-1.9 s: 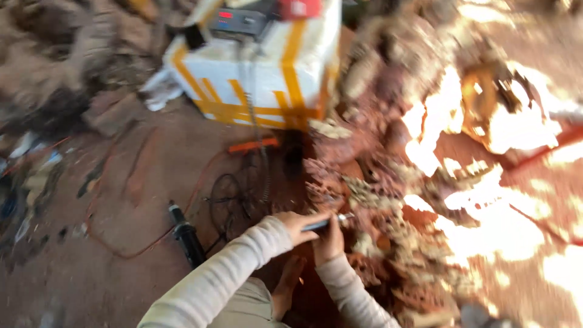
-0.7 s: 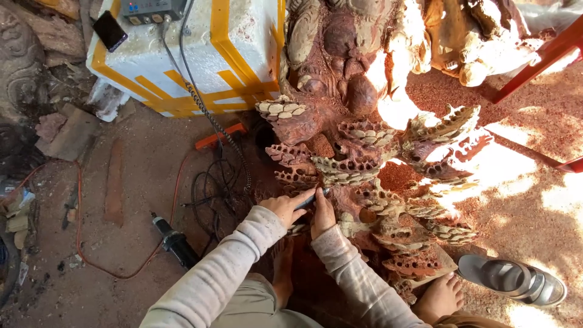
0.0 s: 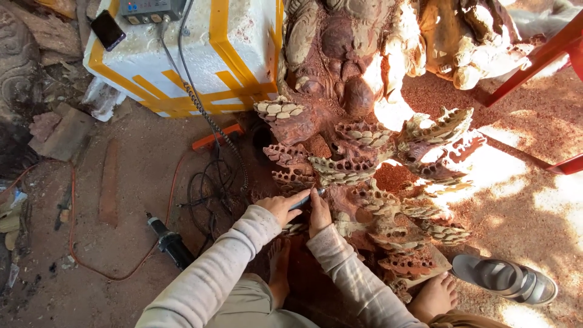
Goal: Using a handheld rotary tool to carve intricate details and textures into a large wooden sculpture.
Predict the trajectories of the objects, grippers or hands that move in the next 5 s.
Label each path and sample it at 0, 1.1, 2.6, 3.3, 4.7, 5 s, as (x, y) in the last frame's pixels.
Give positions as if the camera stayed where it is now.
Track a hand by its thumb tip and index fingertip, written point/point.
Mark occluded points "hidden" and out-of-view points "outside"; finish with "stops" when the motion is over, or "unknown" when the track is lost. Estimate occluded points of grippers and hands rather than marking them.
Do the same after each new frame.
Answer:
black corded rotary carving handpiece: (300, 203) (295, 205) (337, 243) (383, 240) (381, 223) (380, 222)
left hand: (298, 209)/(307, 189) (295, 213)/(301, 190) (346, 257)/(323, 223) (392, 247)/(372, 227) (386, 223)/(365, 208) (385, 222)/(363, 203)
right hand: (312, 181)/(308, 188) (304, 187)/(298, 196) (337, 215)/(330, 226) (360, 218)/(371, 228) (359, 204)/(378, 210) (358, 203)/(376, 210)

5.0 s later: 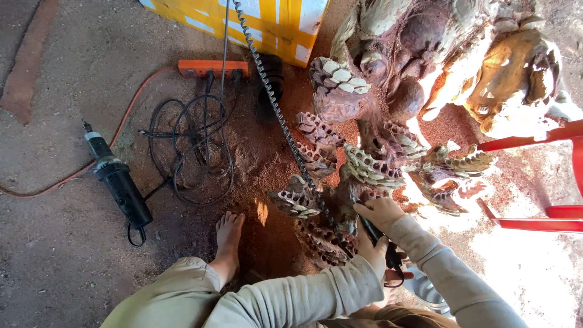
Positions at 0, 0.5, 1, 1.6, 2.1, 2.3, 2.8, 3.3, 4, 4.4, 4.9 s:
black corded rotary carving handpiece: (375, 234) (376, 232) (375, 230) (374, 234) (373, 230) (373, 226) (354, 218) (341, 211) (342, 217) (351, 236) (345, 185)
left hand: (387, 238)/(367, 211) (386, 235)/(368, 213) (385, 234)/(363, 213) (384, 234)/(366, 216) (383, 231)/(363, 212) (379, 233)/(361, 211) (363, 221)/(346, 203) (346, 211)/(333, 190) (352, 219)/(336, 198) (363, 245)/(348, 215) (350, 204)/(373, 176)
right hand: (357, 208)/(368, 219) (357, 207)/(369, 218) (360, 204)/(368, 215) (355, 209)/(367, 221) (354, 205)/(367, 218) (356, 201)/(362, 207) (347, 194)/(353, 205) (336, 178)/(339, 188) (341, 190)/(340, 196) (353, 208)/(345, 216) (362, 169)/(346, 174)

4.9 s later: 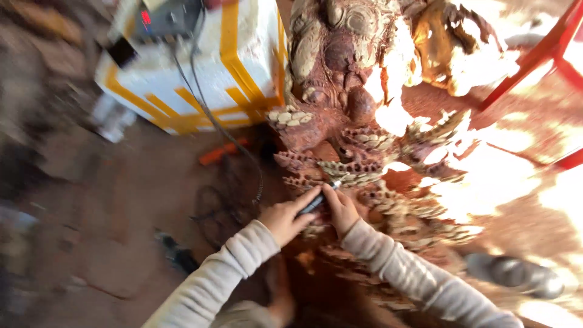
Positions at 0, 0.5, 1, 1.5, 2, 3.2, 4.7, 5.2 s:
black corded rotary carving handpiece: (311, 204) (291, 184) (292, 186) (292, 187) (291, 189) (291, 190) (308, 216) (312, 214)
left hand: (311, 218)/(318, 188) (293, 192)/(296, 173) (294, 191)/(299, 171) (293, 191)/(299, 172) (293, 193)/(299, 174) (292, 196)/(294, 176) (309, 221)/(316, 203) (312, 220)/(319, 201)
right hand: (325, 184)/(320, 194) (299, 169)/(295, 186) (304, 171)/(298, 184) (304, 172)/(298, 183) (305, 175)/(298, 186) (292, 177)/(290, 191) (320, 204)/(312, 218) (325, 202)/(315, 212)

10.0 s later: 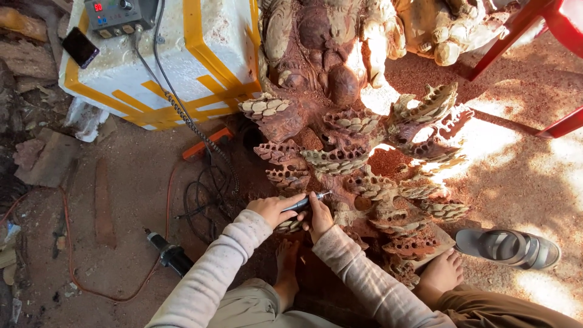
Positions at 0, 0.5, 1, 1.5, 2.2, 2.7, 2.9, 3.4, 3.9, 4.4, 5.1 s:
black corded rotary carving handpiece: (298, 204) (297, 205) (298, 204) (313, 241) (378, 217) (376, 209) (375, 209) (376, 210) (376, 212) (373, 223) (314, 203)
left hand: (294, 212)/(304, 192) (295, 211)/(305, 192) (293, 211)/(303, 191) (311, 248)/(304, 226) (389, 219)/(389, 217) (380, 208)/(384, 210) (383, 209)/(387, 212) (378, 207)/(388, 208) (377, 212)/(389, 215) (379, 228)/(384, 227) (314, 214)/(307, 210)
right hand: (313, 189)/(305, 201) (314, 189)/(306, 200) (312, 189)/(304, 200) (316, 211)/(311, 225) (343, 198)/(354, 214) (343, 194)/(358, 204) (343, 197)/(356, 206) (343, 198)/(357, 206) (347, 201)/(364, 208) (351, 196)/(361, 212) (327, 182)/(321, 190)

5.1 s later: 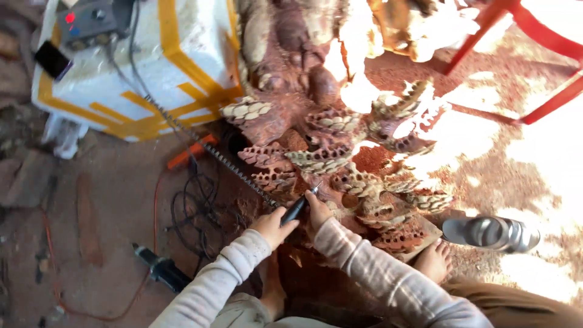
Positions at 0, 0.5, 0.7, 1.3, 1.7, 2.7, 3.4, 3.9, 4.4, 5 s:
black corded rotary carving handpiece: (293, 211) (289, 203) (289, 202) (290, 204) (291, 202) (301, 201) (302, 201) (301, 202) stops
left hand: (293, 223)/(286, 219) (291, 211)/(280, 210) (289, 210)/(280, 210) (291, 212)/(282, 210) (293, 212)/(283, 207) (305, 213)/(289, 203) (305, 213)/(289, 203) (301, 215)/(289, 205) stops
right hand: (306, 189)/(300, 198) (308, 186)/(298, 194) (307, 185)/(300, 194) (312, 188)/(307, 196) (310, 186)/(302, 192) (320, 183)/(304, 186) (320, 184)/(304, 187) (323, 187)/(306, 188) (320, 189)/(305, 190) (318, 188)/(303, 190)

